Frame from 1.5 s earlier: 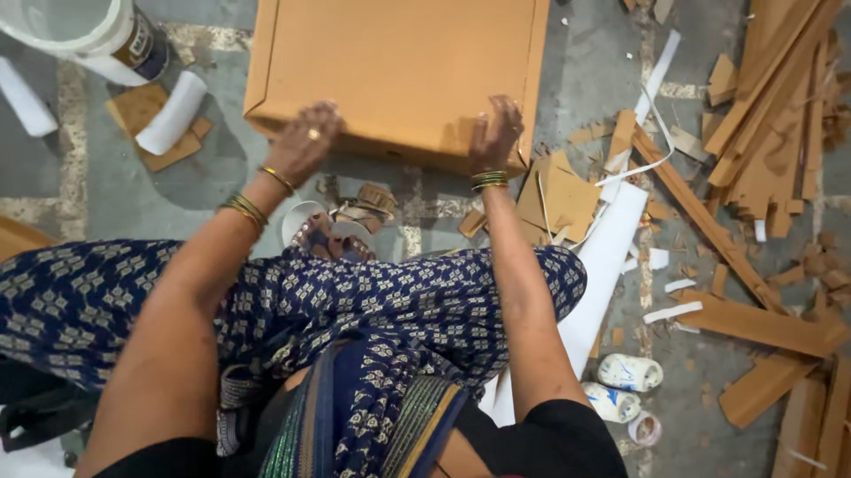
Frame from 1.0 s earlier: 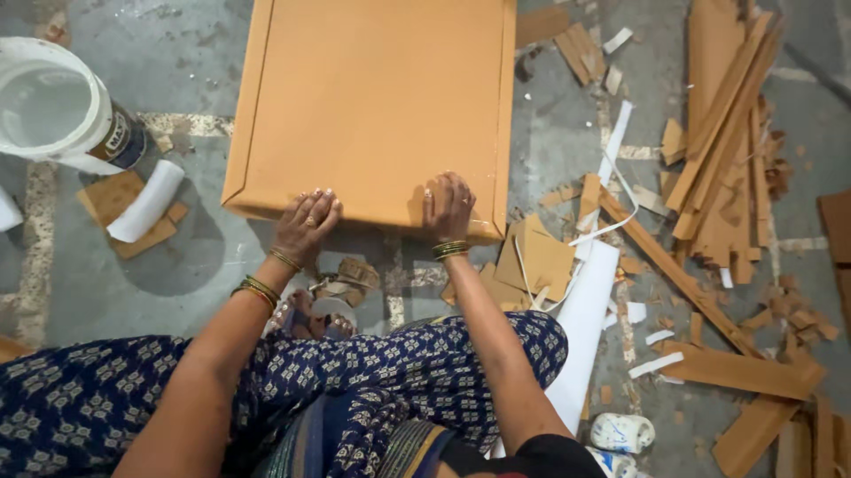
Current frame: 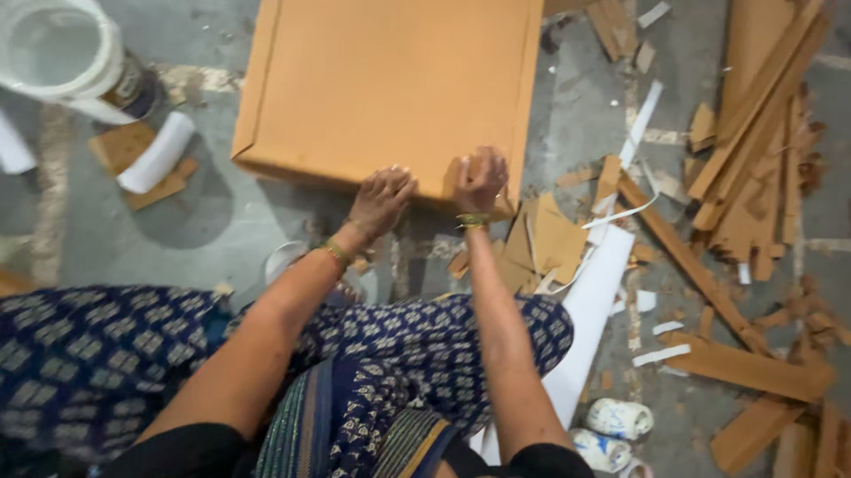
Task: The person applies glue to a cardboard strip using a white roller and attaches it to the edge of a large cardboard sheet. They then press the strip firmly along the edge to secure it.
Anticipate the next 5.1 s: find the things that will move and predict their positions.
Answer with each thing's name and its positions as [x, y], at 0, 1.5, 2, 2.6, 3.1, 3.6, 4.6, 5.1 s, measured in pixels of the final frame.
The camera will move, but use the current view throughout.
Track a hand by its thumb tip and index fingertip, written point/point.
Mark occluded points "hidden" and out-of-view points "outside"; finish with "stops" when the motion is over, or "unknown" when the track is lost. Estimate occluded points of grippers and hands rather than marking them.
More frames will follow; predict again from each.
brown cardboard edge strip: [372, 183] [354, 180] [346, 191] [351, 175] [355, 178] [350, 177] [347, 178] [356, 176]
left hand: [402, 199]/[412, 179] [410, 194]/[423, 175] [471, 178]/[462, 135] [448, 157]/[440, 112] [441, 147]/[421, 104] [443, 157]/[417, 111] [409, 175]/[405, 122] [288, 143]/[266, 78]
right hand: [470, 161]/[485, 149] [510, 168]/[530, 162] [504, 162]/[529, 156] [511, 156]/[531, 151] [528, 168]/[538, 157] [520, 169]/[534, 159] [513, 150]/[530, 144] [506, 151]/[526, 146]

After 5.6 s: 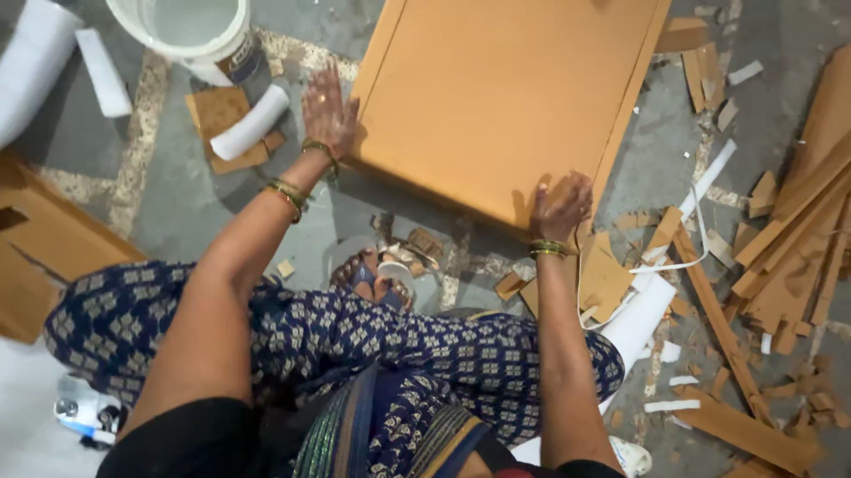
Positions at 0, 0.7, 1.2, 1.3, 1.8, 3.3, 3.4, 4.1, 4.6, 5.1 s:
brown cardboard edge strip: [455, 197] [452, 188] [448, 185] [446, 188] [441, 189] [433, 183] [430, 189] [411, 183] [412, 200] [417, 201]
left hand: [355, 96]/[327, 61] [343, 86]/[321, 63] [414, 142]/[401, 83] [449, 162]/[445, 115] [389, 163]/[391, 102] unknown
right hand: [540, 183]/[574, 170] [353, 78]/[386, 42] [490, 159]/[523, 141] [493, 165]/[526, 147] [490, 167]/[525, 150] [554, 187]/[586, 174] [546, 196]/[578, 182] [612, 237]/[608, 231] [601, 226]/[600, 223] [652, 247]/[648, 234]

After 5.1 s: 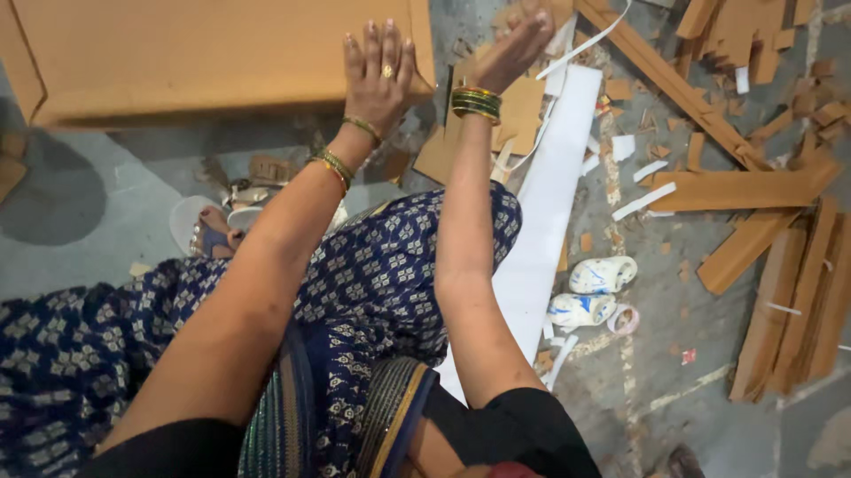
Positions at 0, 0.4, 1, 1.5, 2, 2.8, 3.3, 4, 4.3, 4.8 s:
brown cardboard edge strip: [233, 104] [230, 85] [227, 110] [247, 104] [240, 87] [259, 78] [272, 102] [267, 84] [268, 82] [275, 87]
left hand: [402, 79]/[402, 44] [407, 57]/[402, 15] [420, 82]/[409, 34] [324, 92]/[329, 57] [296, 86]/[303, 41] [242, 92]/[234, 44] [197, 105]/[190, 75] [152, 96]/[152, 64] [151, 92]/[153, 63] [140, 103]/[139, 74]
right hand: [539, 25]/[539, 8] [561, 26]/[573, 14] [534, 42]/[544, 25] [378, 17]/outside [334, 10]/outside [335, 6]/outside [346, 33]/[365, 4] [351, 16]/outside [352, 12]/outside [355, 21]/outside

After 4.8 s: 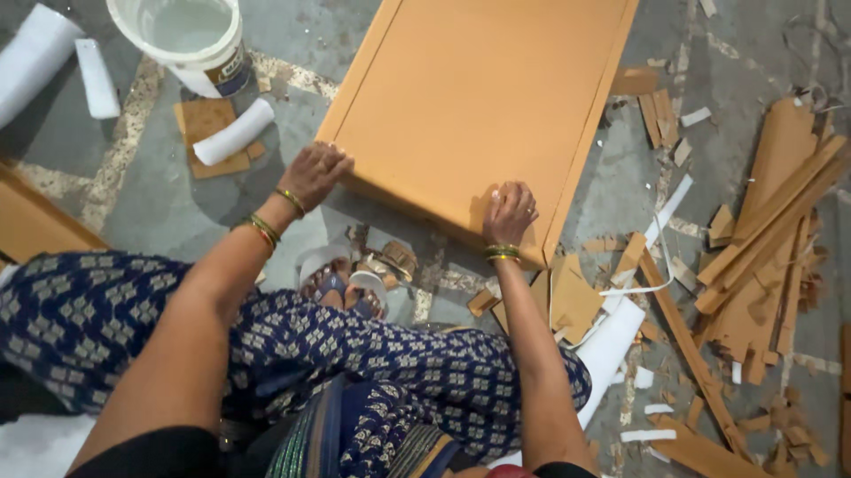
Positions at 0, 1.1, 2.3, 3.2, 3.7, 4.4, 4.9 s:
left hand: [334, 176]/[350, 161] [338, 175]/[336, 128] [400, 126]/[409, 95] [408, 126]/[419, 98] [391, 124]/[396, 95] [363, 96]/[359, 63] [367, 101]/[364, 66]
right hand: [496, 194]/[511, 183] [494, 198]/[509, 188] [554, 169]/[595, 159] [584, 143]/[616, 149] [539, 219]/[579, 219] [592, 121]/[629, 121] [589, 101]/[629, 94]

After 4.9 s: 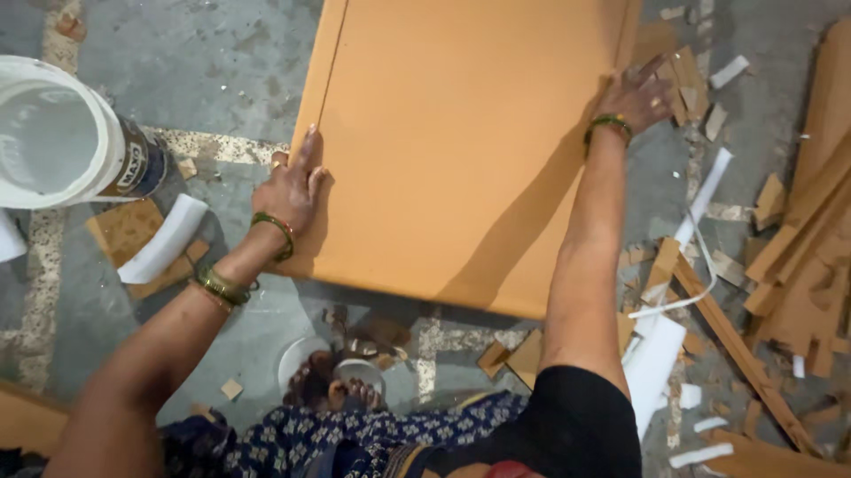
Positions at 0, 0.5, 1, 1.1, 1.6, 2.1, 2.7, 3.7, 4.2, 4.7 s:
left hand: [320, 170]/[307, 126] [300, 178]/[285, 136] [301, 139]/[261, 96] [310, 122]/[271, 79] [325, 186]/[309, 133] [337, 151]/[326, 97] [353, 170]/[332, 99] [333, 277]/[331, 209] [475, 309]/[483, 253] [416, 306]/[408, 237]
right hand: [611, 75]/[667, 58] [570, 241]/[618, 225] [584, 245]/[626, 231] [579, 252]/[613, 235] [582, 252]/[628, 238] [582, 255]/[630, 243] [575, 260]/[621, 246] [578, 258]/[622, 246] [550, 256]/[594, 232] [462, 295]/[501, 258]

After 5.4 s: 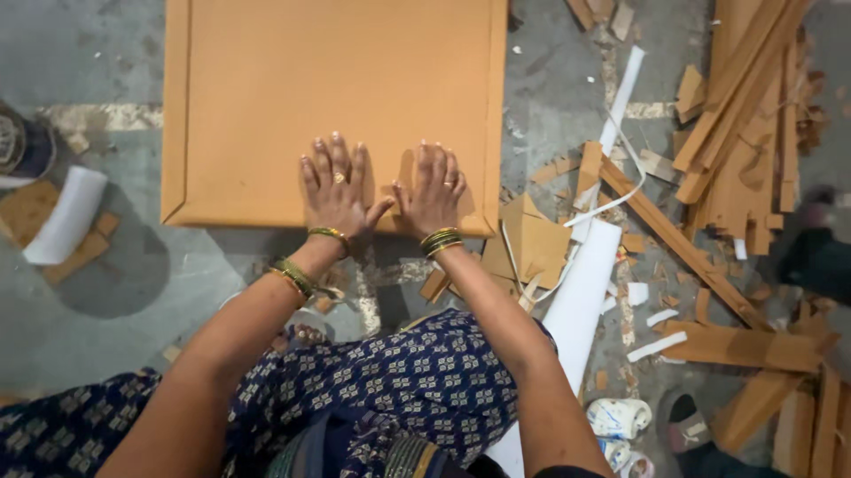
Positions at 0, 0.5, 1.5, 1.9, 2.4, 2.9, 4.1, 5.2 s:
left hand: [392, 198]/[357, 141] [417, 162]/[381, 115] [366, 198]/[361, 147] [380, 211]/[379, 150] [384, 222]/[415, 166] [413, 192]/[426, 159] [449, 195]/[455, 168] [388, 196]/[407, 169]
right hand: [397, 182]/[428, 144] [424, 152]/[455, 123] [413, 182]/[447, 145] [427, 170]/[450, 147] [425, 181]/[451, 143] [475, 148]/[508, 129] [497, 144]/[505, 124] [444, 153]/[480, 122]

